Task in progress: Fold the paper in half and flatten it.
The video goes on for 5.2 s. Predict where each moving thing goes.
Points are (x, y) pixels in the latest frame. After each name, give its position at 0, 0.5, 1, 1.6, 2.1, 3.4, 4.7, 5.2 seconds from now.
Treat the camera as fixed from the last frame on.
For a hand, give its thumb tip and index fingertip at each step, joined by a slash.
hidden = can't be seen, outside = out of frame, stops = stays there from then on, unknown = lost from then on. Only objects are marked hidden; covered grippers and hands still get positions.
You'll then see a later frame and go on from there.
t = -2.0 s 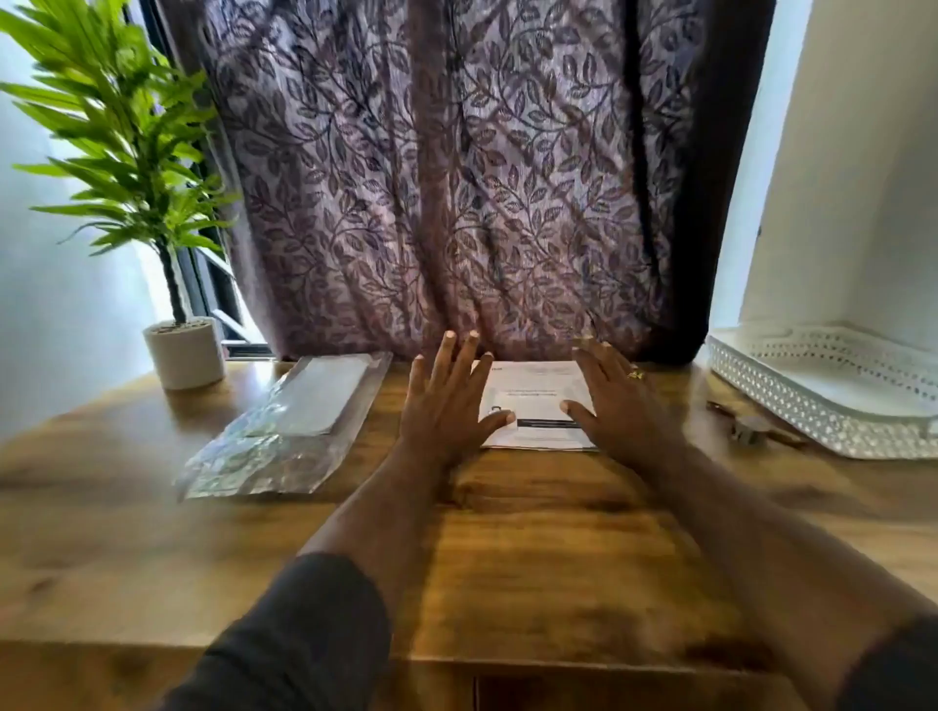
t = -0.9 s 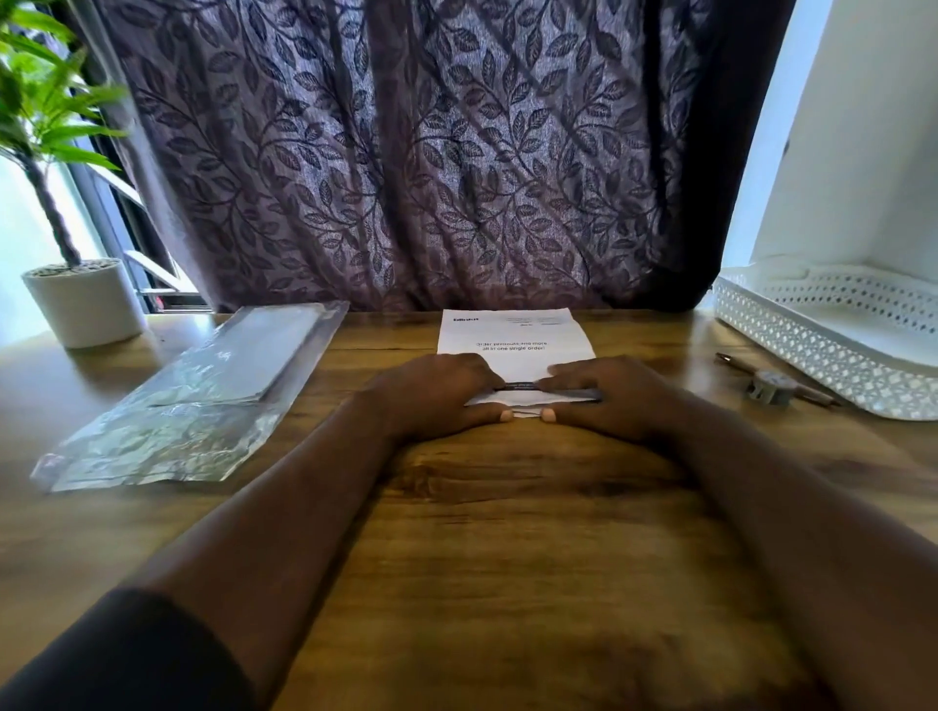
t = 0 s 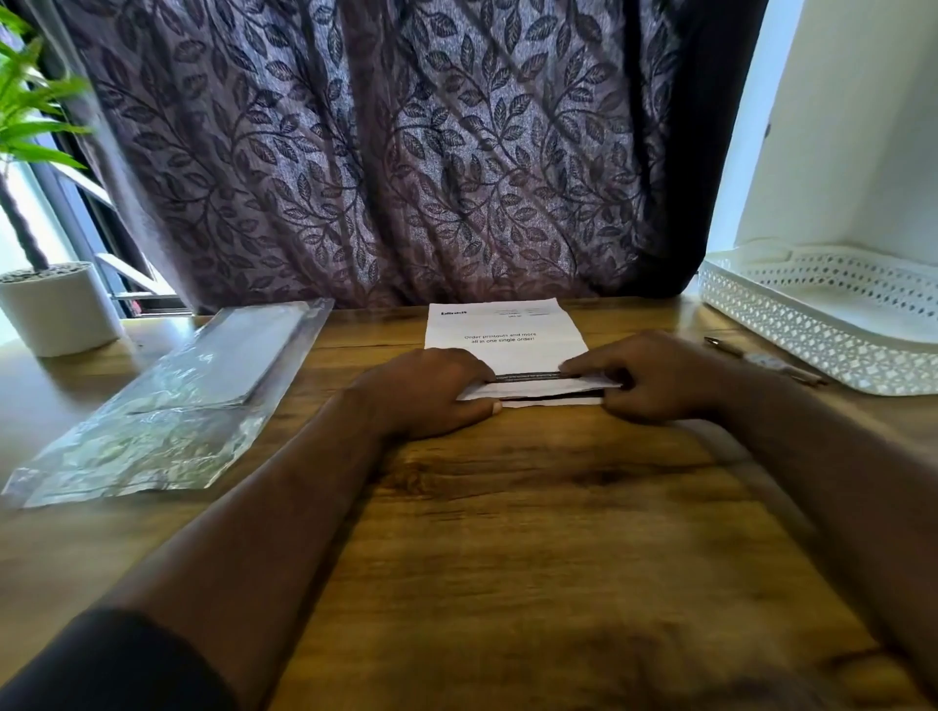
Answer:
white printed Blinkit sheet: (507, 349) (508, 343) (508, 338) (505, 351) (508, 388) (527, 439) stops
left hand: (498, 400)/(498, 372) (500, 401)/(499, 373) (455, 378)/(473, 371) (404, 376)/(441, 355) (409, 359)/(419, 334) (426, 353)/(419, 331) (429, 352)/(428, 317) (456, 370)/(441, 352)
right hand: (610, 400)/(562, 371) (595, 382)/(562, 374) (589, 370)/(573, 368) (603, 392)/(552, 373) (630, 455)/(568, 427) (574, 347)/(575, 347) (585, 349)/(586, 350) (584, 353)/(584, 345)

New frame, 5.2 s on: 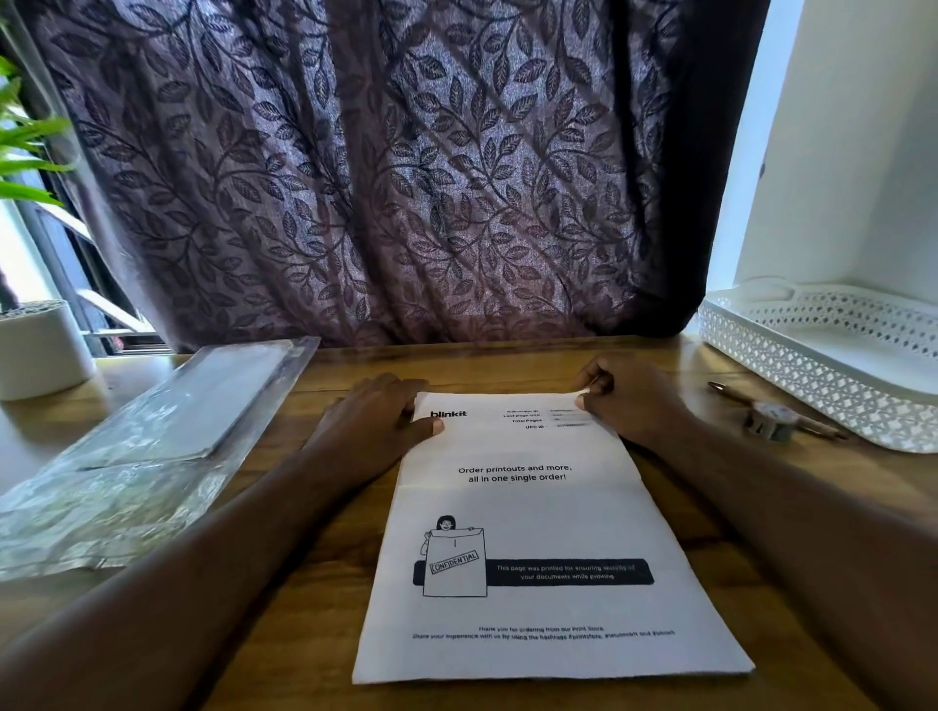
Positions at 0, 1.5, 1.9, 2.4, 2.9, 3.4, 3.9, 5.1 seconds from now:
white printed Blinkit sheet: (519, 498) (511, 479) (505, 448) (505, 463) (493, 467) (516, 481) (499, 459) (467, 477)
left hand: (442, 420)/(426, 399) (423, 364)/(429, 368) (412, 357)/(416, 342) (386, 353)/(413, 366) (434, 366)/(434, 370) (456, 364)/(458, 363) (425, 345)/(426, 345) (498, 366)/(505, 358)
right hand: (580, 399)/(580, 391) (594, 324)/(597, 325) (580, 346)/(562, 341) (603, 336)/(568, 356) (556, 365)/(549, 359) (509, 369)/(512, 377) (563, 355)/(566, 359) (513, 369)/(516, 364)

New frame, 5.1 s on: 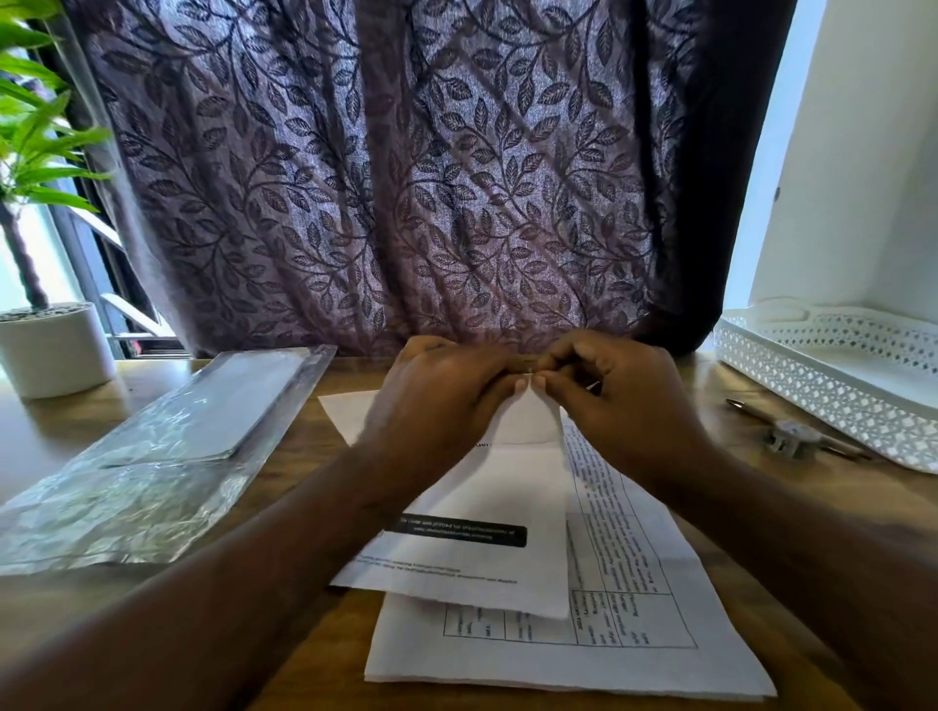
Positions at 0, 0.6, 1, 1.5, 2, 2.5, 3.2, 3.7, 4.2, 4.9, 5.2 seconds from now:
white printed Blinkit sheet: (490, 484) (513, 448) (524, 441) (528, 427) (521, 429) (524, 449) (515, 463) (517, 474) (512, 455) (484, 465) (492, 443)
left hand: (522, 374)/(527, 367) (439, 352)/(441, 351) (426, 354)/(411, 359) (443, 358)/(440, 361) (427, 376)/(444, 360) (411, 339)/(445, 373) (463, 400)/(462, 408) (495, 397)/(496, 403) (463, 383)/(460, 387) (510, 387)/(509, 390) (458, 376)/(460, 378)
right hand: (537, 377)/(540, 372) (607, 350)/(610, 356) (619, 344)/(623, 349) (607, 372)/(597, 353) (607, 387)/(596, 367) (598, 400)/(590, 392) (575, 392)/(569, 379) (527, 400)/(533, 417) (581, 392)/(588, 407) (528, 394)/(535, 393) (562, 375)/(563, 378)

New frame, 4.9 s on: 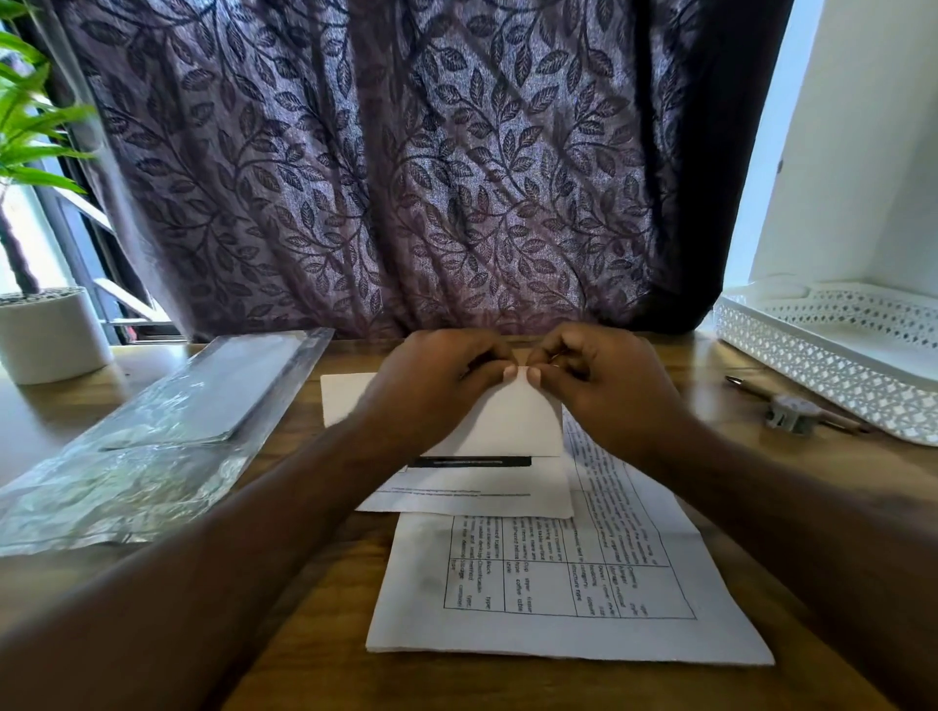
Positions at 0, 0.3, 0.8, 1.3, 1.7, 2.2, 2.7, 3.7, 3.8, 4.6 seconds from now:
white printed Blinkit sheet: (484, 443) (492, 421) (510, 404) (510, 398) (508, 374) (510, 333) (524, 334) (555, 307) (549, 309) (488, 302)
left hand: (510, 365)/(509, 368) (457, 355)/(459, 357) (405, 343)/(415, 347) (406, 333)/(419, 339) (415, 354)/(433, 343) (416, 346)/(431, 339) (446, 367)/(455, 359) (475, 355)/(483, 338) (470, 357)/(480, 339) (491, 335)/(507, 341)
right hand: (528, 371)/(535, 370) (562, 352)/(563, 355) (597, 341)/(596, 345) (593, 374)/(575, 360) (618, 343)/(591, 339) (584, 364)/(571, 353) (600, 343)/(585, 341) (634, 294)/(588, 304) (643, 290)/(596, 304) (557, 359)/(544, 364)

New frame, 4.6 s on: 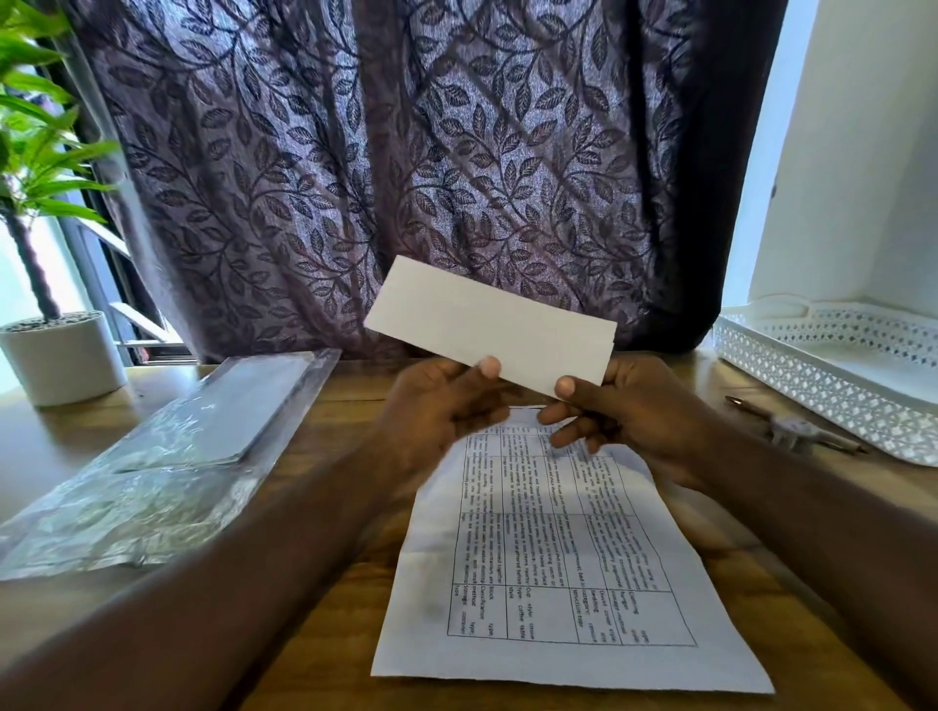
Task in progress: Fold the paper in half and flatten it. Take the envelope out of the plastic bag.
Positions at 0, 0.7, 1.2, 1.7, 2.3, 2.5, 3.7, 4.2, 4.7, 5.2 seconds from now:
white printed Blinkit sheet: (491, 327) (483, 326) (513, 341) (526, 382) (527, 430) (529, 427) hidden hidden hidden hidden
clear plastic bag: (179, 465) (179, 465) (179, 465) (179, 465) (179, 465) (179, 465) (179, 465) (188, 456) (206, 449) (210, 439)
left hand: (494, 360)/(509, 364) (444, 336)/(465, 333) (398, 316)/(430, 329) (438, 370)/(427, 341) (456, 428)/(462, 402) (451, 416)/(457, 385) (275, 492)/(308, 473) (87, 554)/(56, 473) (76, 553)/(58, 455) (78, 548)/(52, 452)
right hand: (558, 382)/(546, 386) (551, 393)/(540, 400) (579, 399)/(565, 405) (612, 358)/(585, 390) (596, 410)/(600, 428) (601, 406)/(599, 399) (302, 485)/(295, 467) (82, 581)/(67, 559) (100, 523)/(124, 500) (107, 491)/(131, 461)

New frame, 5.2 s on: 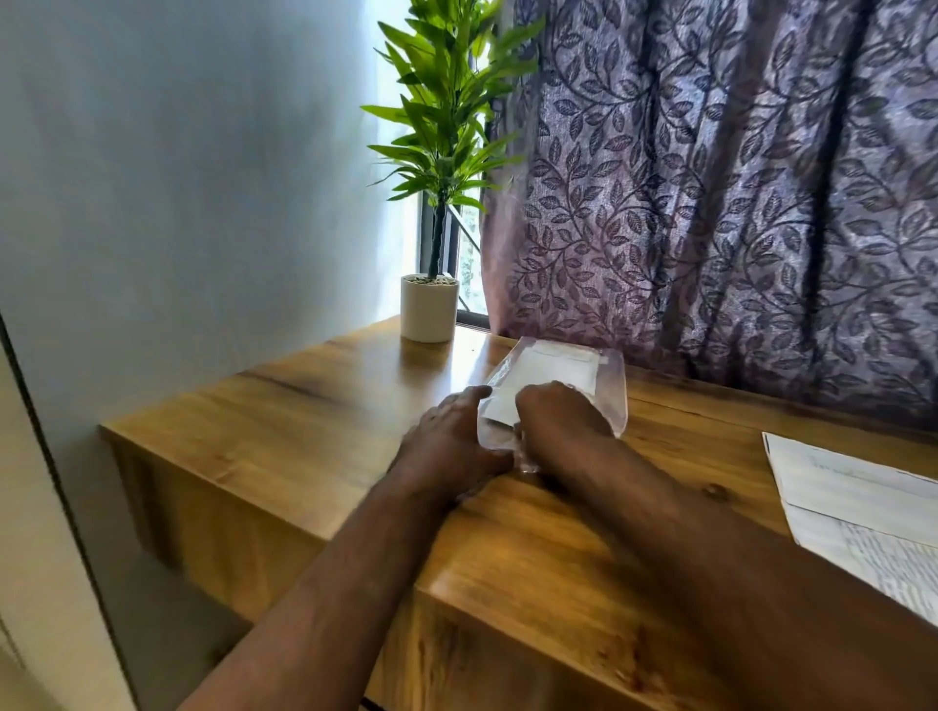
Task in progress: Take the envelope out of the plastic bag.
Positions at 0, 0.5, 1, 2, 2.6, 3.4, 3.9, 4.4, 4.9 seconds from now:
clear plastic bag: (550, 403) (553, 398) (548, 445) (525, 407) stops
white envelope: (548, 375) (549, 374) (542, 381) (863, 361) (747, 491) (752, 476) (759, 477) (771, 482) (764, 472)
left hand: (516, 457)/(490, 382) (506, 442)/(489, 386) (517, 453)/(495, 399) (782, 321)/(805, 389) (858, 457)/(887, 441) (828, 398)/(816, 423) (870, 408)/(836, 423) (894, 417)/(869, 431) (872, 403)/(839, 421)
right hand: (522, 422)/(528, 405) (512, 422)/(500, 403) (580, 337)/(569, 338) outside outside outside outside outside outside

